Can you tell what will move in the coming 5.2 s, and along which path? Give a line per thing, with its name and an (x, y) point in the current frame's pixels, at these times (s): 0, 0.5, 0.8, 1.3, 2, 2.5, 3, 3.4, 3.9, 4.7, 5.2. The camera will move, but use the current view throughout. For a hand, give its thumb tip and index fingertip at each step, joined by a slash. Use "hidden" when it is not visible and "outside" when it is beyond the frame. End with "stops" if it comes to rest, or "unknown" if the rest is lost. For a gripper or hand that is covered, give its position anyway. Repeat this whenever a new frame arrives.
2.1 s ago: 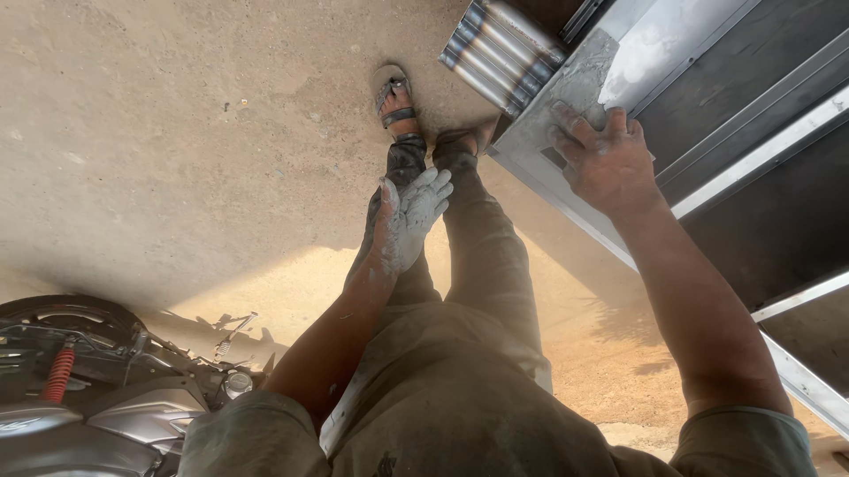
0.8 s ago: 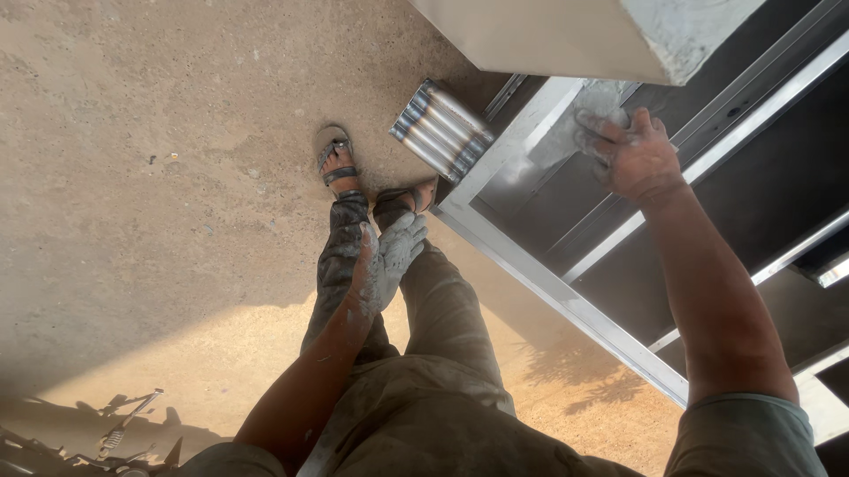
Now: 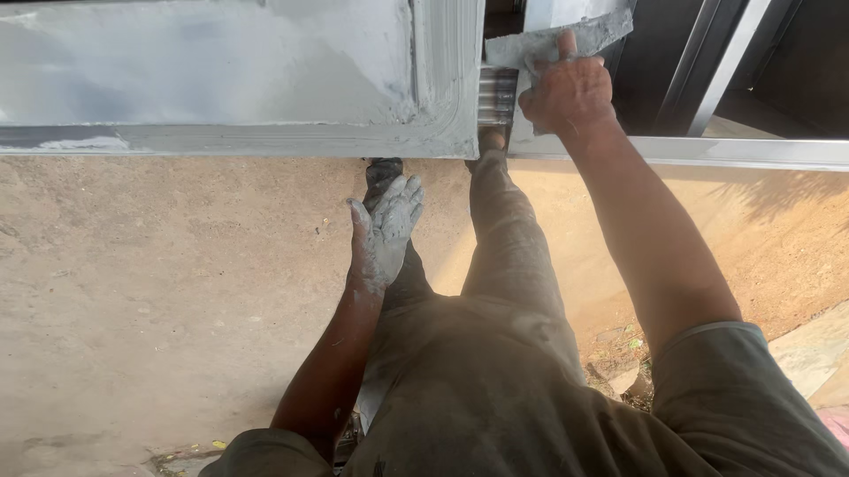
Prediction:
wide grey putty scraper: (557, 48) (516, 231) (598, 187) (674, 170) (716, 338) outside outside outside outside outside outside
left hand: (348, 204)/(405, 179) (349, 187)/(382, 167) (367, 183)/(416, 172) (343, 204)/(397, 183) (701, 331)/(699, 274) outside outside outside outside outside outside
right hand: (531, 88)/(535, 50) (510, 257)/(493, 222) (575, 218)/(577, 187) (631, 177)/(657, 160) (713, 380)/(678, 321) outside outside outside outside outside outside

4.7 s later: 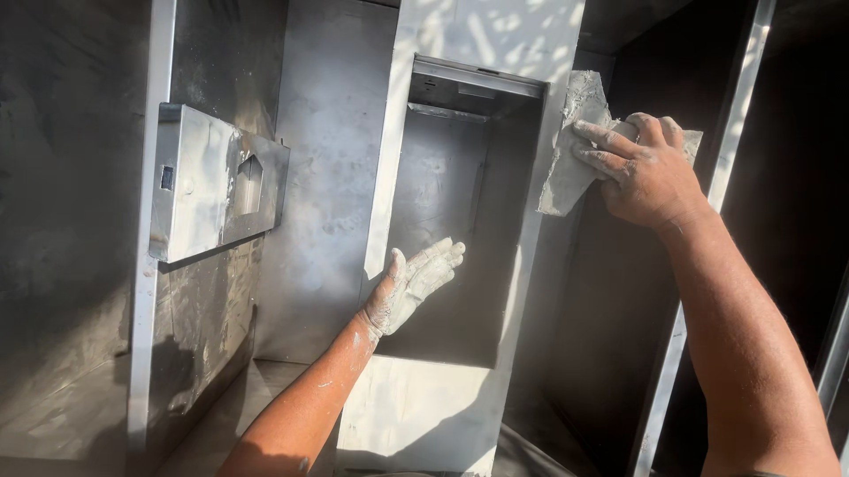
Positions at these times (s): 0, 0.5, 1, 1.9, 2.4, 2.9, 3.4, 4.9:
wide grey putty scraper: (584, 143) (574, 123) (584, 118) (608, 118) (572, 115) (633, 162) (530, 192) (591, 98)
left hand: (395, 249)/(450, 241) (386, 241)/(448, 243) (383, 238)/(448, 242) (379, 233)/(446, 235) (382, 230)/(447, 236) (389, 226)/(453, 236) (382, 230)/(448, 237) (367, 215)/(441, 220)
right hand: (609, 180)/(582, 157) (600, 157)/(569, 138) (620, 153)/(585, 135) (639, 157)/(604, 134) (602, 152)/(571, 134) (670, 184)/(626, 168) (567, 208)/(523, 193) (628, 127)/(594, 117)

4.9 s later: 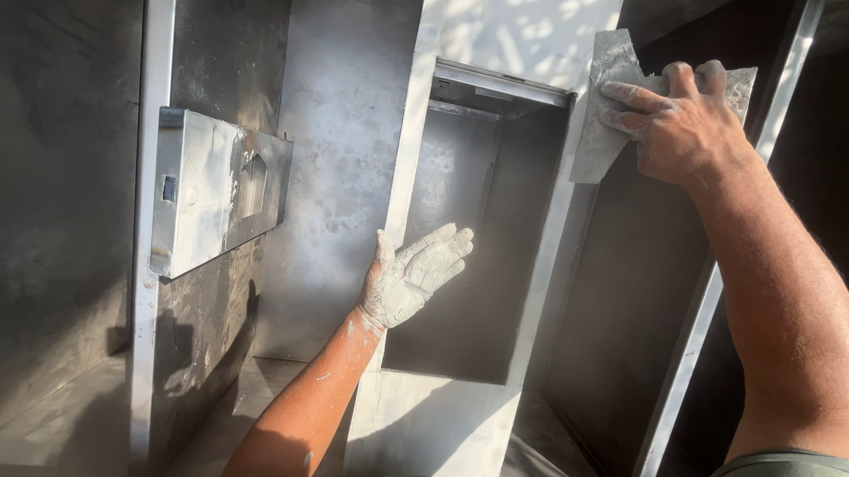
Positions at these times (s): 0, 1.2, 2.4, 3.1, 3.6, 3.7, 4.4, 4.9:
wide grey putty scraper: (617, 109) (585, 159) outside (519, 383) (538, 401) (530, 395) (582, 359) outside
left hand: (379, 230)/(454, 234) (374, 221)/(453, 223) outside/(388, 457) outside outside outside outside outside/(368, 400)
right hand: (655, 143)/(618, 129) (632, 188)/(580, 167) outside (546, 418)/(523, 388) (568, 439)/(543, 405) (558, 435)/(530, 400) (574, 399)/(577, 354) outside

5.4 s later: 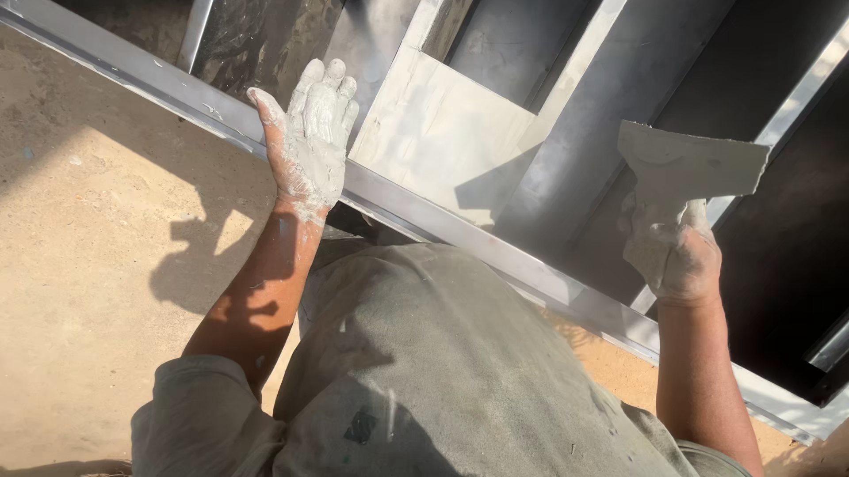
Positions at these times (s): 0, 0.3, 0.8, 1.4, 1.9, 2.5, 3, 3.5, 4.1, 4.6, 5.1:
wide grey putty scraper: (679, 178) (584, 140) (635, 120) (424, 65) (427, 56) (441, 68) (419, 101) (430, 79) (438, 29) (429, 47) (410, 54)
left hand: (250, 96)/(322, 62) (257, 132)/(321, 91) (198, 176)/(272, 117) (158, 62)/(261, 40) (167, 8)/outside (137, 23)/(241, 10) outside outside outside outside outside
right hand: (660, 228)/(656, 179) (593, 184)/(576, 153) (643, 180)/(634, 119) (449, 120)/(425, 79) (457, 111)/(430, 76) (462, 115)/(436, 79) (437, 149)/(409, 118) (449, 118)/(426, 92) (472, 61)/(434, 8) (420, 80)/(465, 56) (381, 105)/(393, 70)

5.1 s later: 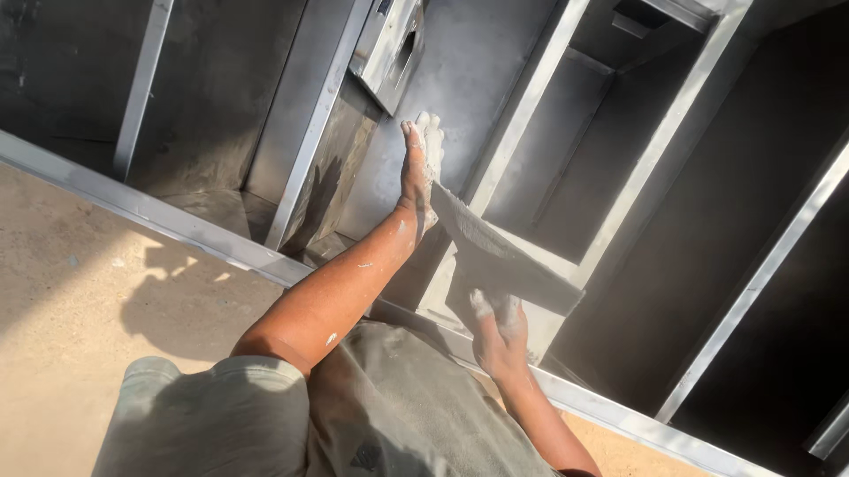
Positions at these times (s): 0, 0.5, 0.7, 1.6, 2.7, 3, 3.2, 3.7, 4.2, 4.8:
wide grey putty scraper: (497, 260) (603, 61) outside outside outside (565, 43) outside outside (657, 35) outside
left hand: (407, 122)/(430, 112) (363, 159)/(402, 173) (346, 158)/(387, 169) (403, 107)/(442, 125) (428, 83)/(471, 101) (424, 62)/(471, 82) (393, 79)/(440, 96) (404, 86)/(446, 101) (453, 6)/(482, 18) (451, 40)/(472, 59)
right hand: (477, 300)/(484, 271) (607, 117)/(602, 69) (630, 46)/(609, 8) (671, 21)/outside outside (575, 55)/(582, 41) outside (632, 35)/(651, 10) (619, 69)/(615, 63) (615, 19)/(622, 6)

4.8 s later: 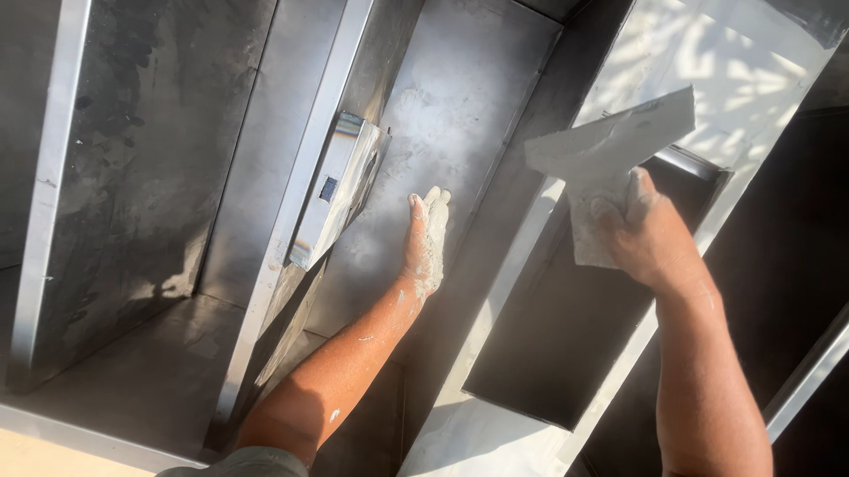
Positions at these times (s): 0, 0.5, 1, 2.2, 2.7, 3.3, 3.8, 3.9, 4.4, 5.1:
wide grey putty scraper: (608, 152) (688, 231) (607, 110) (634, 73) (701, 20) (460, 343) outside outside outside outside
left hand: (410, 198)/(438, 191) (402, 198)/(430, 189) (391, 233)/(418, 226) (385, 239)/(421, 232) (366, 255)/(408, 244) (370, 263)/(402, 239) outside/(407, 450) outside outside outside
right hand: (601, 203)/(609, 177) (654, 283)/(684, 220) (635, 160)/(604, 135) (657, 122)/(630, 96) (676, 32)/outside (456, 383)/(460, 369) outside outside outside outside

